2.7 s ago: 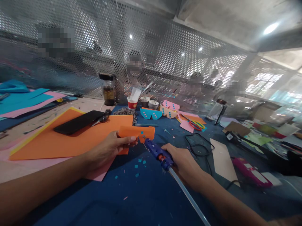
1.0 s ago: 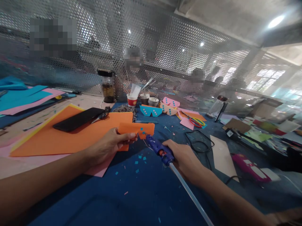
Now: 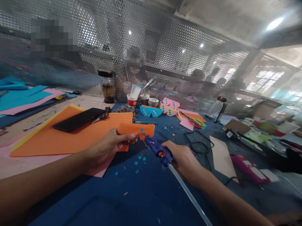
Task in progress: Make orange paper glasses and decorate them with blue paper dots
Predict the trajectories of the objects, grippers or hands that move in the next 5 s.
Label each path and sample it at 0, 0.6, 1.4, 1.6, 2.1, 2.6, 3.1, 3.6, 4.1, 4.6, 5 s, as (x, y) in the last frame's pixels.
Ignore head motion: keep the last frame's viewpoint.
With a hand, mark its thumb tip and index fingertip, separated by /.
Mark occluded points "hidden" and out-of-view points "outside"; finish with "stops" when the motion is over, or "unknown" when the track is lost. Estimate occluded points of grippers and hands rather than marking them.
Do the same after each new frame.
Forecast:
blue hot glue gun: (159, 151) (158, 152) (159, 151) (160, 151) (161, 150) (161, 147) (164, 152) (163, 147) (161, 148) (162, 148) (162, 146)
right hand: (168, 160)/(161, 152) (167, 160)/(161, 154) (168, 161)/(161, 152) (169, 161)/(162, 152) (166, 160)/(161, 152) (157, 162)/(161, 161) (161, 165)/(165, 166) (159, 157)/(166, 155) (158, 158)/(164, 154) (158, 157)/(165, 157) (160, 155)/(166, 154)

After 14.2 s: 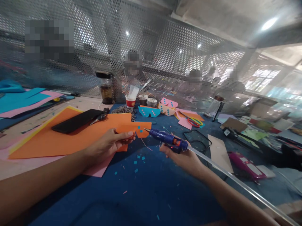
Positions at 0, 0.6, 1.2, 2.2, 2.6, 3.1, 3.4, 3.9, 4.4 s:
blue hot glue gun: (161, 147) (161, 150) (158, 155) (156, 156) (157, 155) (162, 148) (163, 149) (161, 151) (160, 153)

